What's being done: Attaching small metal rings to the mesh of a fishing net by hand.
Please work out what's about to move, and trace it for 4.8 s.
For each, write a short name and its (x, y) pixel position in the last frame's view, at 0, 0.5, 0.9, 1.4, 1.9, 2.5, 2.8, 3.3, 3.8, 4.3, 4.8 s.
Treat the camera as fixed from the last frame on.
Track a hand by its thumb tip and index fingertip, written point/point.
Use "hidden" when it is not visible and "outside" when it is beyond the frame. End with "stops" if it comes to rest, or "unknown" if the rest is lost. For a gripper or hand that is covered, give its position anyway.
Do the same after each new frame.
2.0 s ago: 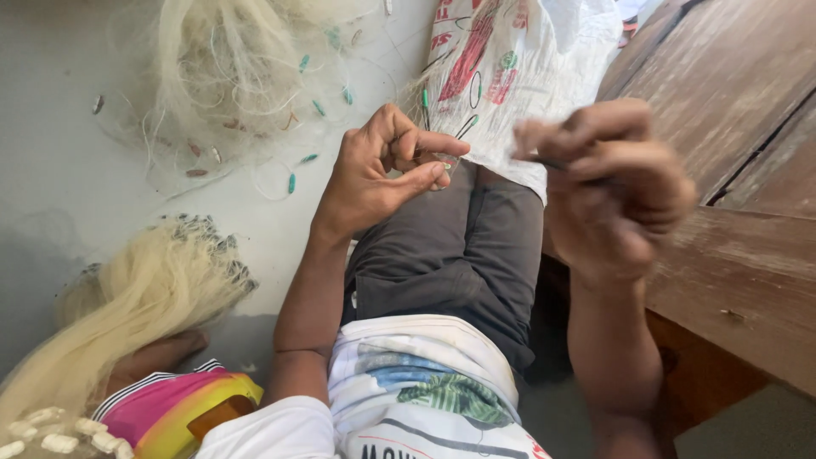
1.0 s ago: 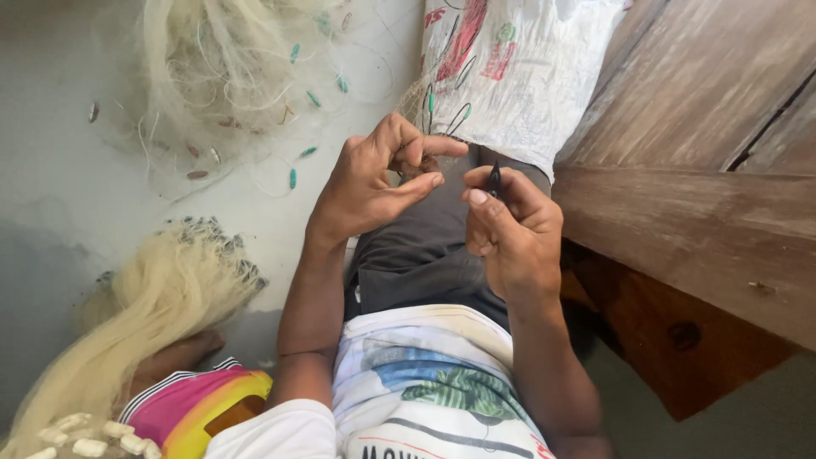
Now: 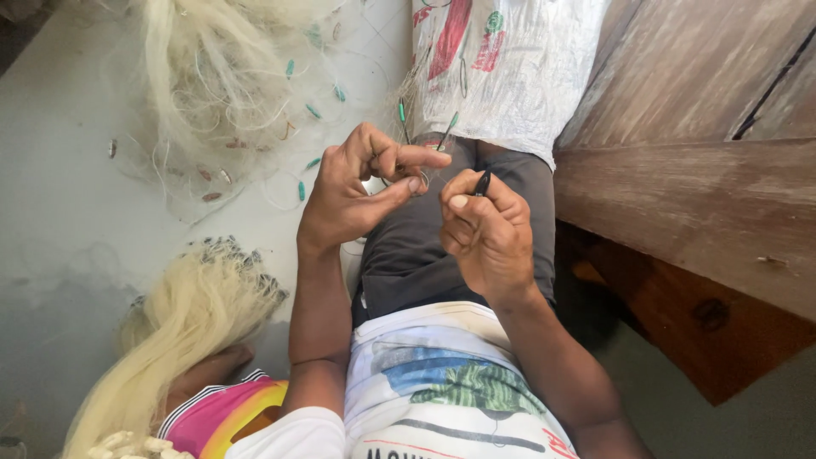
black netting needle: (482, 186) hidden hidden hidden hidden hidden (311, 291) (375, 252) (432, 217) (482, 185) (467, 175)
fishing net with metal rings: (421, 108) (381, 104) (379, 99) (414, 85) (414, 94) (434, 88) (430, 96) (418, 95) (425, 98) (426, 103) (448, 99)
left hand: (417, 177)/(384, 176) (382, 192)/(334, 169) (397, 186)/(346, 172) (394, 176)/(353, 151) (403, 169)/(360, 159) (402, 172)/(375, 157) (406, 209)/(374, 162) (401, 159)/(370, 158) (404, 165)/(367, 156) (411, 175)/(370, 160) (404, 166)/(377, 158)
right hand: (458, 200)/(453, 201) (447, 312)/(434, 272) (403, 315)/(399, 312) (329, 302)/(336, 274) (486, 268)/(465, 245) (355, 310)/(343, 285) (326, 285)/(316, 271) (477, 234)/(458, 216) (431, 285)/(400, 271) (463, 181)/(463, 172) (331, 310)/(304, 295)

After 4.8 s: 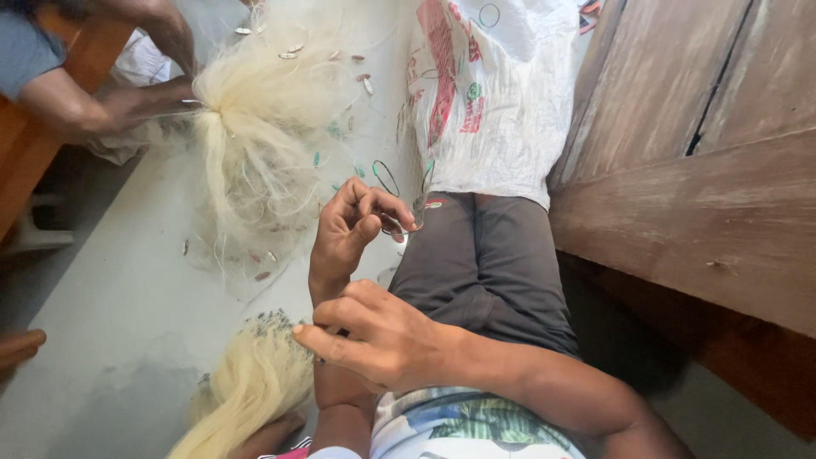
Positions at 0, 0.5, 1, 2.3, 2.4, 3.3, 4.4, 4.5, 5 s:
black netting needle: (430, 223) (414, 216) (399, 209) (365, 254) (386, 253) (358, 217) (336, 245) (335, 257) (369, 271)
fishing net with metal rings: (408, 166) (398, 169) (374, 163) (352, 144) (344, 144) (338, 149) (334, 150) (331, 150) (328, 153)
left hand: (377, 223)/(361, 219) (388, 226)/(353, 229) (368, 224)/(340, 235) (369, 221)/(341, 225) (365, 221)/(340, 226) (352, 219)/(329, 229) (351, 219)/(330, 228) (348, 219)/(327, 229) (356, 233)/(316, 229)
right hand: (324, 346)/(298, 333) (345, 319)/(320, 313) (402, 210)/(391, 195) (365, 281)/(359, 290) (391, 272)/(385, 281) (366, 209)/(348, 213) (322, 260)/(341, 267) (335, 295)/(336, 299) (391, 306)/(397, 308)

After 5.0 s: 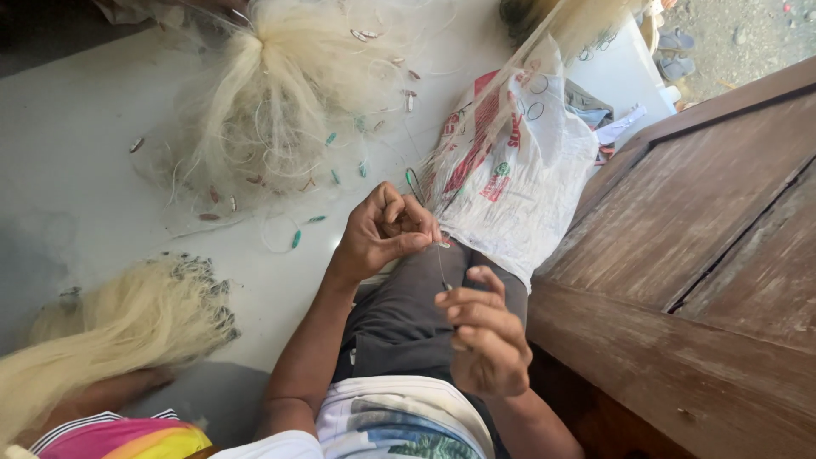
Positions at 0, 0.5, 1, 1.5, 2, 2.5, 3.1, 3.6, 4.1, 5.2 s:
black netting needle: (450, 292) hidden hidden hidden hidden (519, 272) (528, 311) (534, 336) (470, 334) (488, 362)
fishing net with metal rings: (444, 166) (452, 174) (447, 177) (437, 171) (440, 170) (432, 172) (448, 164) (472, 174) (493, 176) (497, 180)
left hand: (423, 245)/(386, 221) (431, 254)/(395, 230) (430, 250)/(391, 236) (429, 245)/(389, 230) (427, 246)/(392, 237) (432, 237)/(389, 234) (431, 229)/(388, 225) (445, 238)/(408, 225) (457, 244)/(429, 226) (461, 247)/(452, 237)
right hand: (459, 332)/(465, 337) (499, 289)/(492, 273) (444, 267)/(444, 263) (434, 282)/(425, 287) (459, 289)/(448, 292) (482, 263)/(478, 265) (501, 307)/(490, 308) (539, 332)/(534, 316) (472, 343)/(460, 327) (500, 344)/(487, 351)

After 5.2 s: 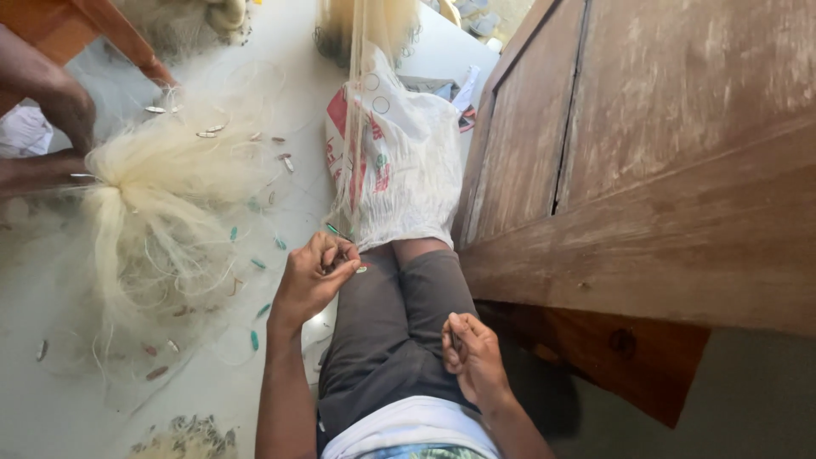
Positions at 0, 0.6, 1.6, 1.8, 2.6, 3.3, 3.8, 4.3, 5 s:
black netting needle: (455, 340) (391, 320) hidden hidden (446, 336) stops
small black-handled scissors: hidden hidden hidden hidden hidden (622, 407) (379, 334) (362, 307) (366, 301)
fishing net with metal rings: (347, 198) (346, 209) (342, 222) (344, 223) (347, 223) (352, 227) (340, 227) (346, 225) (349, 226)
left hand: (356, 266)/(338, 264) (332, 253)/(310, 263) (335, 252)/(312, 260) (339, 265)/(316, 272) (338, 274)/(311, 271) (352, 275)/(335, 276) (340, 276)/(328, 280) stops
right hand: (457, 319)/(450, 331) (395, 324)/(394, 319) (473, 384)/(463, 385) (430, 353)/(428, 350) (637, 368)/(643, 360) (629, 454)/(616, 396) (376, 354)/(376, 314) (352, 318)/(361, 281) (359, 306)/(364, 274)

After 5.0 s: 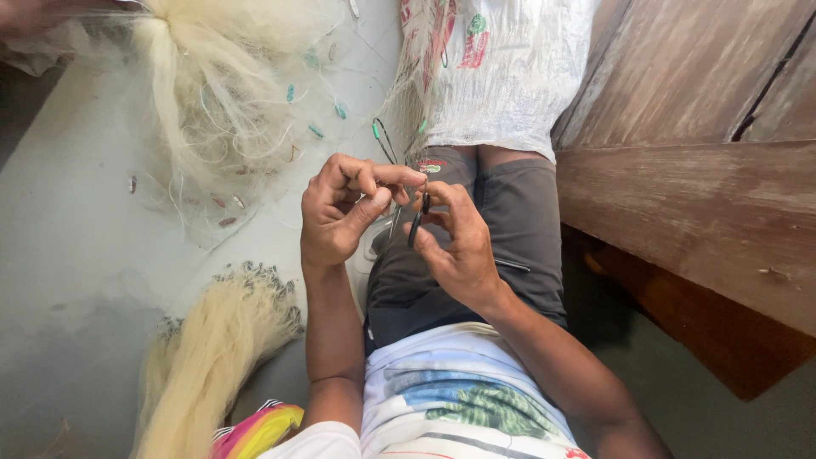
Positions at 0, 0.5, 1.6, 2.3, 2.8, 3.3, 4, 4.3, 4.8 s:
small black-handled scissors: (418, 219) (420, 218) (416, 222) (425, 224) (419, 209) (418, 203) (423, 202) stops
right hand: (408, 224)/(419, 184) (410, 230)/(420, 197) (406, 229)/(415, 189) (418, 228)/(431, 191) (417, 221)/(421, 183) (417, 215)/(422, 174) (417, 215)/(429, 176) (419, 212)/(428, 173) (425, 207)/(428, 173)

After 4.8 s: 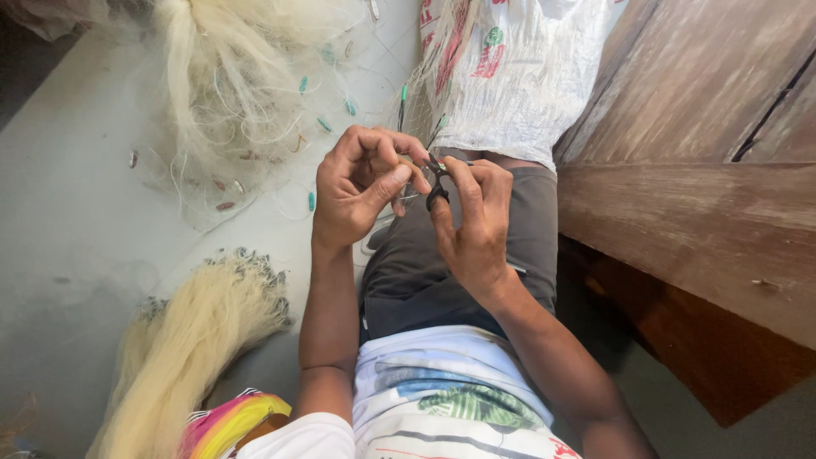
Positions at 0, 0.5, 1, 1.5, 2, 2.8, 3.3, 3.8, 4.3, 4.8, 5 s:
small black-handled scissors: (439, 180) (443, 204) (440, 189) (438, 185) (440, 180) (561, 287) hidden hidden hidden hidden hidden
fishing net with metal rings: (423, 99) (406, 84) (400, 89) (411, 95) (413, 95) (414, 93) (377, 5) (372, 94) (374, 83) (487, 145) (475, 142)
left hand: (403, 166)/(391, 161) (386, 160)/(375, 159) (383, 161)/(377, 156) (395, 166)/(389, 164) (398, 169)/(395, 163) (362, 152)/(359, 145) (263, 134)/(271, 129) (284, 154)/(290, 151) (270, 180)/(275, 175) (361, 128)/(370, 128) (356, 129)/(366, 130)
right hand: (436, 189)/(445, 154) (433, 209)/(442, 178) (433, 202)/(447, 163) (433, 191)/(441, 155) (436, 188)/(443, 152) (543, 291)/(569, 265) unknown

